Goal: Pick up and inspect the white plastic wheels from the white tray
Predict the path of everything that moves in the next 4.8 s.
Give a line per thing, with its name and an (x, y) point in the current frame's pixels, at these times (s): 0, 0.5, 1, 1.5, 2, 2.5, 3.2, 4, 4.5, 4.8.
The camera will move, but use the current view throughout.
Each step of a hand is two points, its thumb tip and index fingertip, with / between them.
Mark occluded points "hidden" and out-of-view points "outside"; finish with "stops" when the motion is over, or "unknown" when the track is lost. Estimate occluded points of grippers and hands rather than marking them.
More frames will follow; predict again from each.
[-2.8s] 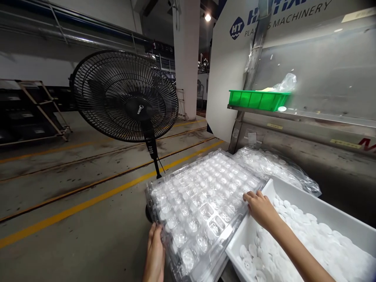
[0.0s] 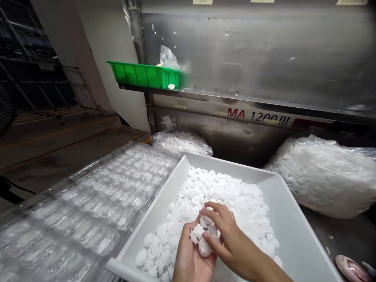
handful of white plastic wheels: (204, 233) (208, 242) (210, 241) (210, 241) (209, 241) (208, 240) (203, 236) (204, 236) (202, 241) (202, 240)
left hand: (202, 221)/(205, 216) (208, 224)/(212, 212) (207, 221)/(214, 212) (208, 224)/(210, 216) (205, 222)/(210, 213) (204, 225)/(205, 216) (195, 225)/(201, 214) (198, 225)/(201, 215) (195, 224)/(201, 212) (196, 225)/(202, 211)
right hand: (207, 236)/(201, 216) (215, 236)/(207, 226) (220, 235)/(213, 221) (225, 235)/(215, 226) (225, 230)/(220, 212) (220, 231)/(214, 204) (219, 233)/(220, 227) (218, 228)/(212, 210) (224, 217)/(219, 216) (220, 244)/(219, 242)

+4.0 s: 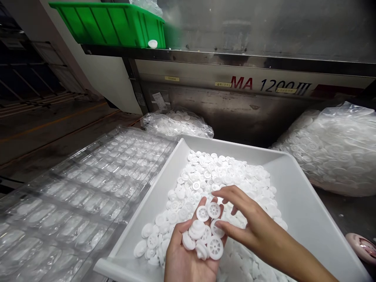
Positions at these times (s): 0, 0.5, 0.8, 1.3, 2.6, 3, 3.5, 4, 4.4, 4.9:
right hand: (221, 223)/(213, 202) (229, 209)/(223, 208) (224, 241)/(223, 239) (225, 241)/(213, 232) (230, 213)/(230, 209) (226, 269)/(215, 250) (224, 248)/(217, 237) (220, 246)/(219, 233) (232, 238)/(231, 236) (217, 243)/(209, 238)

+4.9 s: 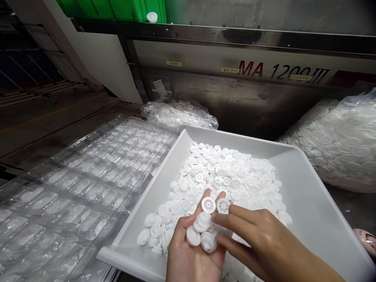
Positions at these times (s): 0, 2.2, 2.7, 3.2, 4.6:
handful of white plastic wheels: (206, 224) (215, 229) (217, 233) (213, 230) (215, 234)
left hand: (202, 211)/(208, 193) (201, 212)/(221, 196) (201, 213)/(225, 195) (203, 211)/(221, 192) (203, 214)/(215, 194)
right hand: (223, 237)/(214, 231) (234, 248)/(222, 243) unknown

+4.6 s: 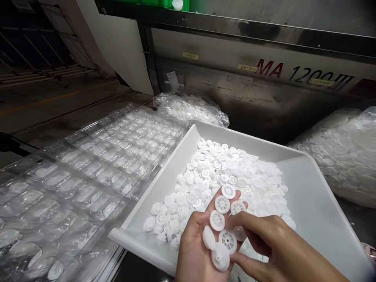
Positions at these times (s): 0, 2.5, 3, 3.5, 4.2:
handful of white plastic wheels: (223, 227) (224, 224) (222, 219) (222, 220) (225, 215)

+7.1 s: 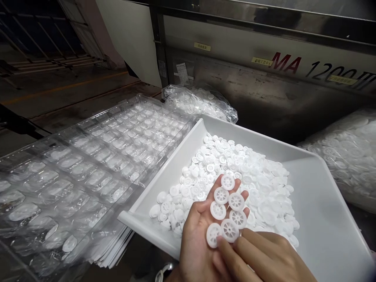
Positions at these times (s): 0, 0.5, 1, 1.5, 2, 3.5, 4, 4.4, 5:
left hand: (211, 191)/(222, 171) (214, 202)/(225, 181) (213, 199)/(226, 179) (217, 205)/(227, 179) (220, 216)/(226, 182) (223, 210)/(225, 179) (222, 211)/(222, 181) stops

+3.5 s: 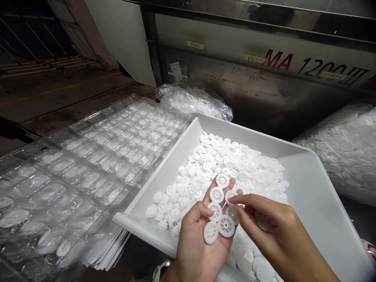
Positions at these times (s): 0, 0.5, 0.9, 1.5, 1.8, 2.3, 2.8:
right hand: (237, 211)/(228, 206) (242, 205)/(237, 193) (238, 208)/(232, 195) (241, 210)/(236, 195) (240, 227)/(232, 216) (235, 213)/(239, 206) (245, 214)/(245, 203)

